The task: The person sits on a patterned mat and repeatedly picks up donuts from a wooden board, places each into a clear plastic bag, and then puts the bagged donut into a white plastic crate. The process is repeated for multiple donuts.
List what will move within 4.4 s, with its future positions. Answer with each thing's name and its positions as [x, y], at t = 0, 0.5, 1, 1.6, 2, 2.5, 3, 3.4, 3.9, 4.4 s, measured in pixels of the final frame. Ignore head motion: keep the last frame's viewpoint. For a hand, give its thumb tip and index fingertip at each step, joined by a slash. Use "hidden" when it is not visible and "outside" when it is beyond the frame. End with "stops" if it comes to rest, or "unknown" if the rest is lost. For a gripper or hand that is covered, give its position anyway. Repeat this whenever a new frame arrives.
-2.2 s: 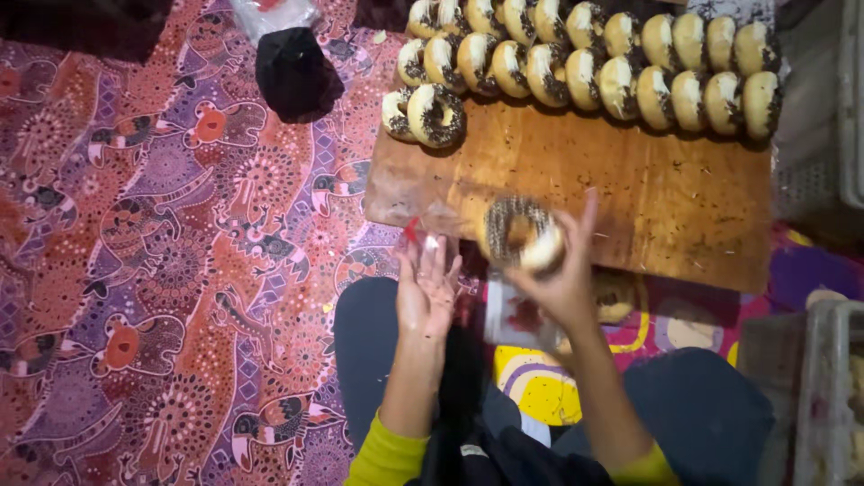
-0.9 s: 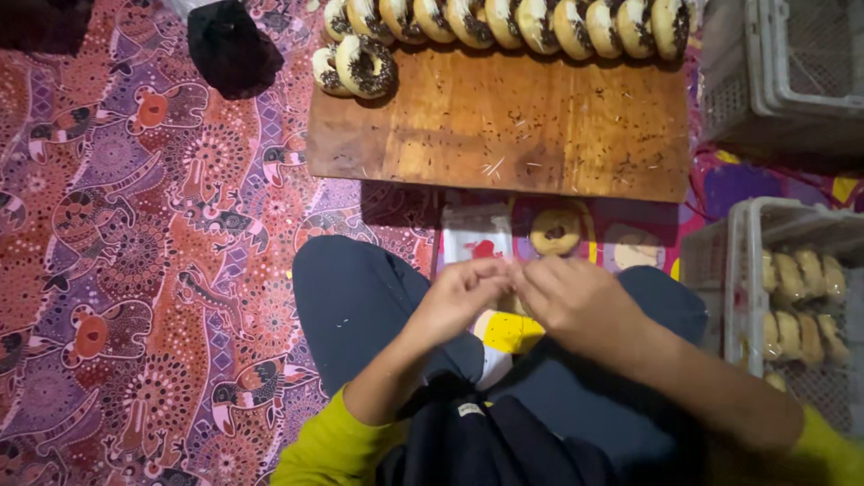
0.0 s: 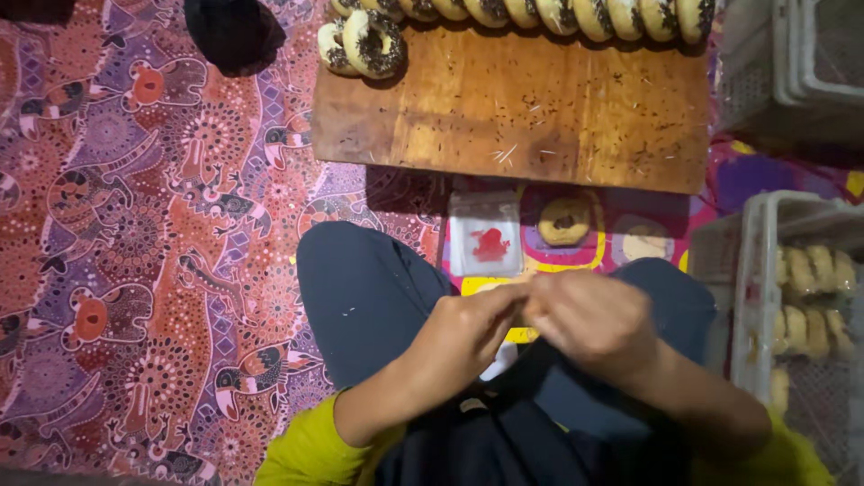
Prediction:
sprinkled donut: [520, 313] [485, 358] [377, 272] [406, 294] [564, 236] [572, 234] stops
sprinkled donut: [694, 18] [694, 18] [694, 18] [694, 18] [694, 18] [694, 18] [694, 18] [702, 17] [679, 134] [604, 231]
clear plastic bag with red logo: [520, 308] [485, 358] [377, 272] [406, 296] [564, 236] [573, 235] stops
clear plastic bag with red logo: [486, 236] [486, 236] [486, 236] [486, 236] [486, 236] [504, 228] [508, 234] [447, 205] [445, 211] [517, 194]
left hand: [512, 314]/[527, 287] [495, 329]/[520, 329] [346, 283]/[348, 278] [381, 318]/[378, 304] [466, 262]/[455, 228] [473, 272]/[460, 220] [455, 239]/[448, 231] [396, 225]/[416, 221] [401, 231]/[421, 227] [462, 194]/[485, 186]
right hand: [552, 298]/[560, 282] [507, 366]/[490, 327] [415, 253]/[406, 256] [437, 284]/[437, 269] [559, 226]/[563, 224] [470, 237]/[472, 229] [491, 297]/[479, 255] [686, 23]/[765, 21] [671, 175]/[760, 132] [598, 257]/[719, 187]

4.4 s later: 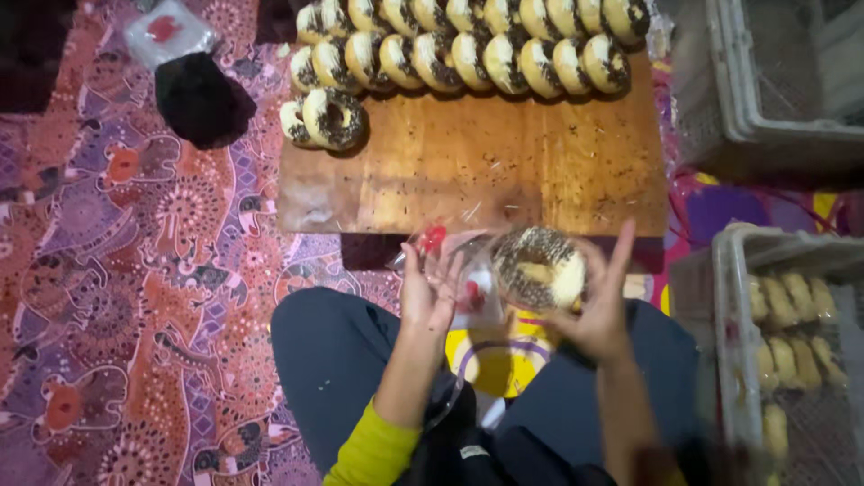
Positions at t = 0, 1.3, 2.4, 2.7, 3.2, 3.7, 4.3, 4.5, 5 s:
sprinkled donut: [527, 261] [527, 261] [527, 261] [527, 261] [540, 292] [555, 332] hidden hidden hidden
sprinkled donut: [539, 269] [504, 375] [364, 360] [314, 352] [497, 283] [548, 321] [818, 426] hidden hidden
clear plastic bag with red logo: [528, 262] [528, 262] [528, 262] [528, 262] [540, 293] [556, 332] hidden hidden hidden
clear plastic bag with red logo: [440, 254] [484, 387] [304, 376] [274, 358] [488, 280] [598, 315] [837, 423] hidden hidden
clear plastic bag with red logo: [473, 293] [473, 293] [473, 293] [473, 293] [473, 293] [473, 293] [473, 293] [473, 293] [449, 311]
left hand: [405, 246]/[428, 234] [482, 343]/[502, 333] [310, 362]/[316, 360] [291, 386]/[290, 390] [467, 304]/[460, 290] [530, 344]/[520, 309] [473, 359]/[479, 344] [416, 350]/[423, 339] [438, 332]/[417, 282]
right hand: [534, 296]/[631, 218] [519, 357]/[507, 335] [379, 317]/[367, 322] [350, 346]/[354, 346] [506, 282]/[512, 270] [570, 343]/[576, 304] [798, 435]/[845, 427] [828, 402]/[829, 400] [448, 301]/[448, 290]

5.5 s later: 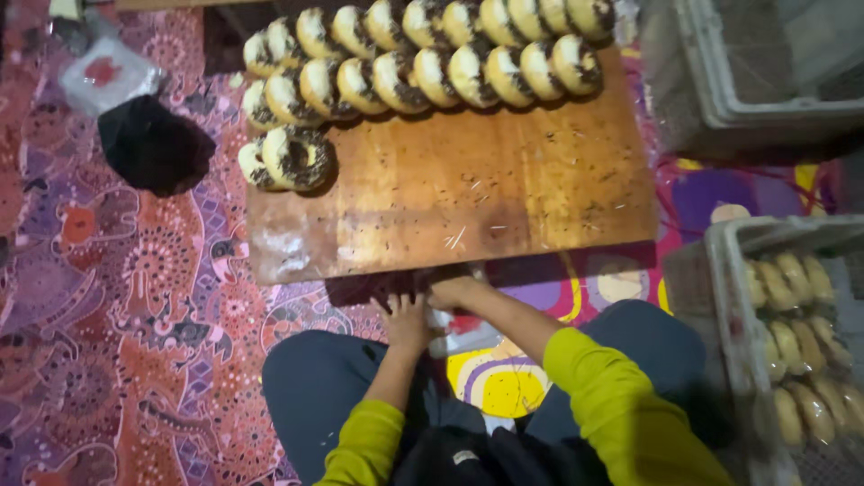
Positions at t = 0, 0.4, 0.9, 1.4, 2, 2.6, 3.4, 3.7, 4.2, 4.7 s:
sprinkled donut: [576, 65] [576, 65] [575, 62] [595, 179] [506, 339] [541, 413] outside [405, 471] [319, 405] [532, 275]
clear plastic bag with red logo: [460, 316] [460, 324] [382, 319] [414, 297] [474, 324] [535, 410] outside [403, 482] [315, 407] [532, 275]
left hand: [444, 334]/[420, 288] [419, 319]/[409, 299] [354, 306]/[373, 298] [387, 288]/[409, 278] [468, 318]/[461, 297] [493, 364]/[498, 345] outside [365, 412]/[381, 402] [302, 440]/[305, 437] [442, 333]/[418, 297]
right hand: [431, 301]/[430, 294] [470, 354]/[450, 329] [558, 71]/[634, 36] [576, 209]/[661, 162] [507, 368]/[591, 288] [556, 354]/[549, 344] [528, 472]/[498, 421] [426, 393]/[412, 389] [367, 381]/[377, 387] [534, 276]/[556, 276]

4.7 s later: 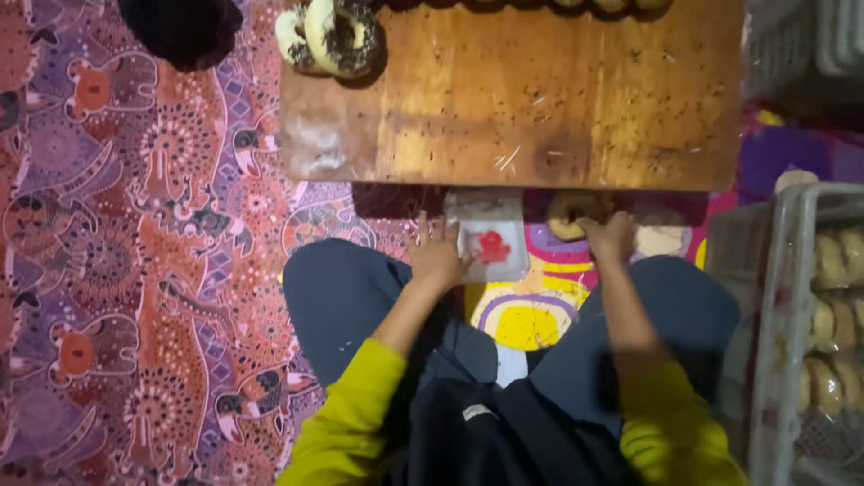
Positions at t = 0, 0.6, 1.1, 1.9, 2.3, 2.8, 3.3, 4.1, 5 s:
sprinkled donut: [651, 4] [651, 4] [651, 4] [651, 4] [601, 243] [545, 240] [583, 318] [544, 447] [376, 293]
clear plastic bag with red logo: [487, 239] [493, 236] [440, 225] [454, 223] [499, 211] [560, 259] [595, 330] [550, 452] [374, 294]
left hand: [471, 260]/[452, 220] [466, 259]/[449, 209] [400, 211]/[424, 205] [420, 215]/[444, 201] [449, 197]/[475, 181] [544, 256]/[546, 236] [564, 306]/[555, 281] [565, 436]/[581, 430] [346, 329]/[345, 324]
right hand: [574, 216]/[597, 219] [475, 232]/[480, 231] [623, 80]/[638, 44] [645, 168]/[760, 139] [602, 276]/[758, 202] [567, 311]/[679, 249] [639, 304]/[629, 287] [594, 403]/[584, 339] [410, 288]/[414, 294]

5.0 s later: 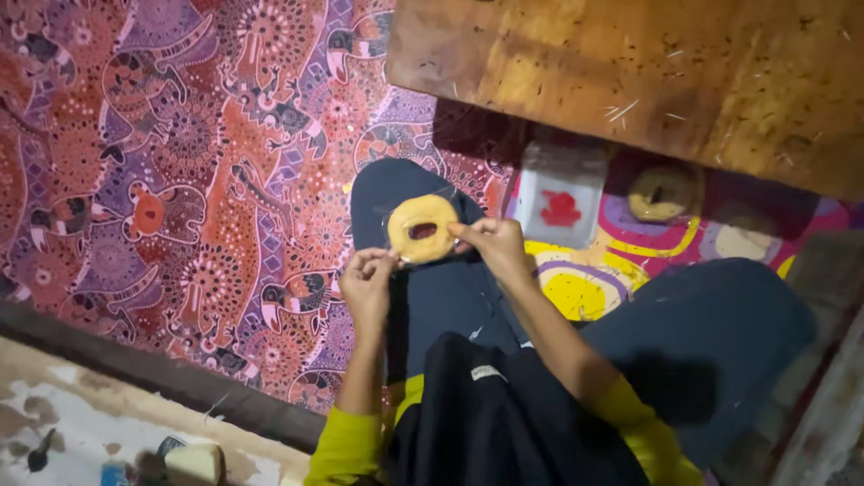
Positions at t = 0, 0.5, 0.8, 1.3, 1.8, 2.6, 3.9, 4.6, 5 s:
sprinkled donut: [424, 229] [627, 196] [649, 209] stops
sprinkled donut: outside outside outside outside outside [777, 113] [686, 334] [655, 384] [591, 369]
clear plastic bag with red logo: [423, 229] [627, 198] [648, 211] stops
clear plastic bag with red logo: [559, 198] [559, 198] [559, 205] [556, 209] [464, 131] [545, 162] [736, 370] outside [630, 421]
left hand: [390, 257]/[389, 251] [525, 234]/[518, 193] [516, 235]/[510, 171] [516, 220]/[505, 169] [399, 152]/[421, 144] [468, 153]/[493, 142] [627, 269]/[623, 239] [601, 344]/[619, 332] [576, 320]/[630, 303]
right hand: [458, 233]/[459, 240] [637, 187]/[658, 185] [532, 201]/[534, 183] [519, 199]/[522, 196] [712, 53]/[736, 34] [701, 147]/[848, 112] [702, 301]/[697, 285] [734, 350]/[769, 312] [579, 378]/[566, 327]

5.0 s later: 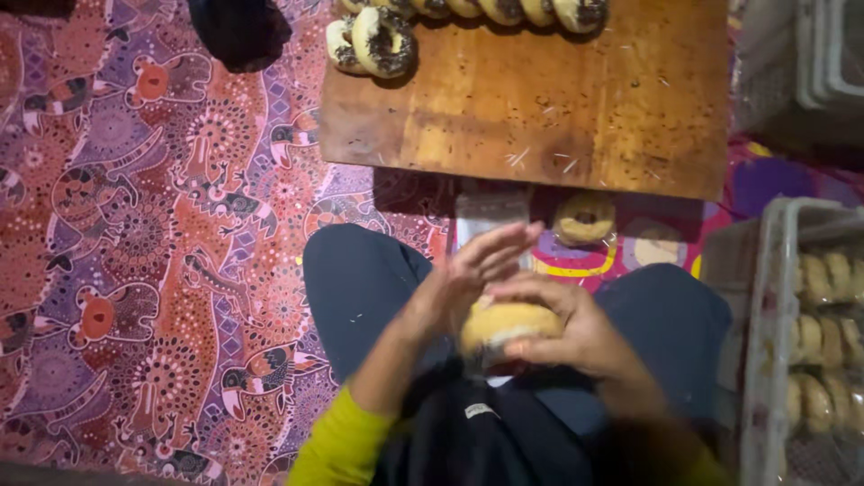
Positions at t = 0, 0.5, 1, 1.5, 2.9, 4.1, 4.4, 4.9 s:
sprinkled donut: [509, 332] [359, 266] [396, 270] [585, 246] outside hidden hidden hidden
clear plastic bag with red logo: [506, 337] [356, 266] [399, 270] [589, 245] outside hidden hidden hidden
clear plastic bag with red logo: [491, 220] [491, 220] [491, 220] [491, 220] [491, 220] [498, 248] [496, 252] [438, 229]
left hand: [484, 288]/[530, 271] [338, 292]/[336, 293] [370, 296]/[373, 286] [557, 246]/[546, 237] [484, 302]/[493, 277] [478, 255]/[467, 215] [476, 251]/[469, 217] [408, 217]/[424, 218]
right hand: [514, 354]/[499, 313] [402, 257]/[399, 260] [515, 317]/[516, 307] [611, 240]/[617, 249] [857, 437]/outside [508, 230]/[511, 224] [477, 238]/[483, 240] [517, 215]/[517, 170]

